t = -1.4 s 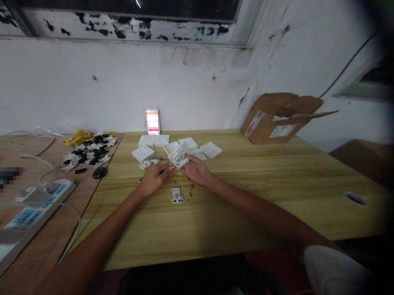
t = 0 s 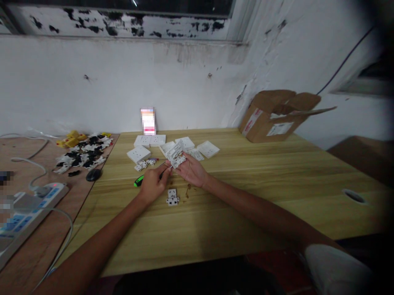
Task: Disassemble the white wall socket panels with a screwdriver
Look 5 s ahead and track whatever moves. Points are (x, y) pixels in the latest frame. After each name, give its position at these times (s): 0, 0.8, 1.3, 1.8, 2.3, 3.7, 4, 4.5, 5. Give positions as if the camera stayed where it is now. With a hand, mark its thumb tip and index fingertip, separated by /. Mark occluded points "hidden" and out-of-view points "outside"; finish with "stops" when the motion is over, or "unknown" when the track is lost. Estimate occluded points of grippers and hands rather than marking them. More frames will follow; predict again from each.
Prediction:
dark teal screwdriver: (162, 174) (162, 173) (158, 171) (157, 170) (157, 165) (160, 168) (160, 169) (160, 169) (157, 169)
left hand: (170, 169)/(171, 175) (171, 169)/(171, 176) (168, 168)/(169, 177) (167, 166)/(168, 175) (163, 163)/(164, 167) (163, 169)/(169, 163) (164, 169)/(169, 164) (164, 168)/(169, 165) (166, 165)/(167, 167)
right hand: (183, 153)/(174, 152) (181, 153)/(172, 154) (181, 154)/(173, 154) (179, 155)/(173, 155) (182, 155)/(174, 153) (183, 158)/(179, 154) stops

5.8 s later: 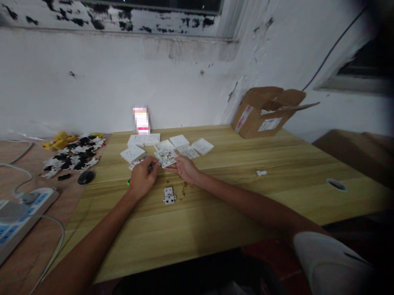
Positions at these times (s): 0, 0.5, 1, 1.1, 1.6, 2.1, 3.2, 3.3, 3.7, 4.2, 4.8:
white socket base plate: (166, 157) (163, 166) (164, 169) (164, 169) (162, 168) (161, 168) (160, 166) (160, 166) (161, 163) (164, 164) (165, 163)
dark teal screwdriver: (151, 167) (152, 167) (153, 169) (155, 168) (147, 166) (151, 191) stops
left hand: (159, 163)/(159, 164) (160, 167)/(157, 159) (159, 168)/(157, 162) (159, 167)/(157, 162) (152, 164)/(153, 160) (149, 173)/(149, 167) (151, 166)/(150, 164) (152, 166)/(150, 164) (157, 168)/(156, 165) (157, 170)/(158, 166) (158, 170)/(159, 166)
right hand: (173, 159)/(169, 152) (166, 165)/(163, 154) (244, 164)/(246, 157) (254, 171)/(253, 170) (172, 165)/(166, 163) (166, 175)/(155, 161) (166, 174)/(152, 157) (165, 174)/(152, 157) (164, 172)/(152, 156) (164, 170)/(155, 160) (165, 168)/(158, 161)

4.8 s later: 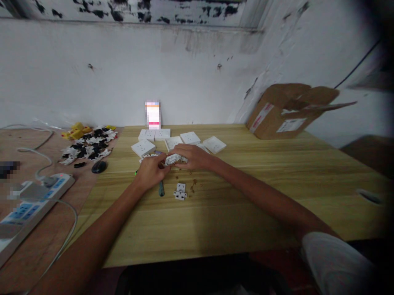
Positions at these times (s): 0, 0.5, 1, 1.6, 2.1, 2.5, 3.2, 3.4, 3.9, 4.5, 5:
white socket base plate: (175, 159) (172, 154) (169, 152) (168, 152) (166, 151) (165, 149) (174, 160) (175, 161) (168, 150) stops
small white plastic insert: hidden hidden hidden hidden (178, 145) (185, 160) stops
right hand: (176, 165)/(169, 156) (174, 161)/(175, 147) (173, 159)/(177, 155) (174, 158)/(174, 155) (179, 157)/(180, 159) (184, 154)/(184, 156) (183, 161)/(180, 156) (184, 162)/(178, 160) (177, 153)/(180, 152) (173, 154)/(170, 152) (172, 150)/(171, 148)

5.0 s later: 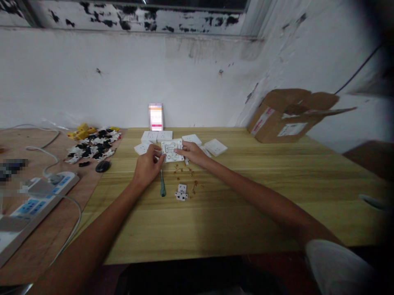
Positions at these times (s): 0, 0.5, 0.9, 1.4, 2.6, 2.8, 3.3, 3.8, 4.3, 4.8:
white socket base plate: (172, 151) (173, 152) (173, 151) (178, 153) (173, 145) (175, 145) (187, 137) (193, 135) (186, 141) (191, 132)
white wall socket panel: (174, 141) (174, 141) (174, 141) (174, 141) (174, 141) (174, 141) (175, 145) (178, 144) (182, 148) (172, 140)
left hand: (164, 155)/(161, 150) (164, 155)/(162, 155) (162, 154)/(162, 153) (162, 153)/(163, 149) (162, 157)/(166, 154) (163, 157)/(167, 156) (169, 147)/(164, 148) (169, 146)/(168, 145) (170, 149)/(171, 149) (164, 140)/(162, 141)
right hand: (173, 151)/(172, 149) (174, 153)/(174, 150) (176, 154)/(174, 145) (182, 151)/(181, 144) (177, 143)/(173, 136) (176, 143)/(174, 136) (190, 133)/(189, 129) (197, 132)/(196, 127) (189, 137)/(189, 135) (197, 129)/(197, 125)

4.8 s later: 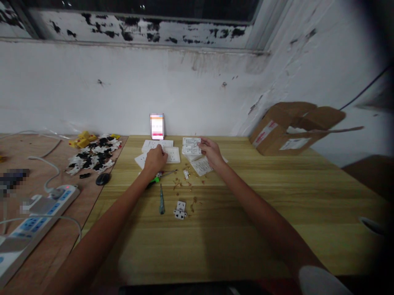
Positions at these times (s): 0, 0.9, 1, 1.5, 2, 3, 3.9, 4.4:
white socket base plate: (191, 146) (170, 154) (170, 155) (170, 155) (172, 156) (177, 145) stops
left hand: (164, 153)/(162, 153) (151, 164)/(151, 164) (152, 164)/(152, 165) (153, 165)/(153, 166) (153, 165)/(152, 166) (156, 167)/(156, 168) stops
right hand: (198, 144)/(198, 138) (177, 152)/(177, 142) (179, 151)/(179, 142) (171, 166)/(165, 149) (176, 165)/(167, 147) (180, 143)/(181, 147) (179, 146)/(181, 139) (180, 143)/(186, 139)

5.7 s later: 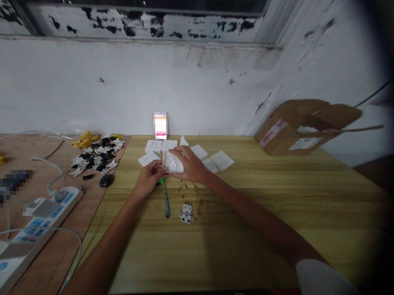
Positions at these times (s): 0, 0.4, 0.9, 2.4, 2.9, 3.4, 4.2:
left hand: (168, 169)/(168, 162) (168, 168)/(168, 161) (169, 168)/(168, 162) (166, 171)/(165, 166) (165, 170)/(165, 172) (165, 170)/(165, 171) (166, 169)/(166, 167)
right hand: (171, 173)/(168, 150) (171, 172)/(167, 155) (171, 172)/(168, 157) (169, 177)/(167, 161) stops

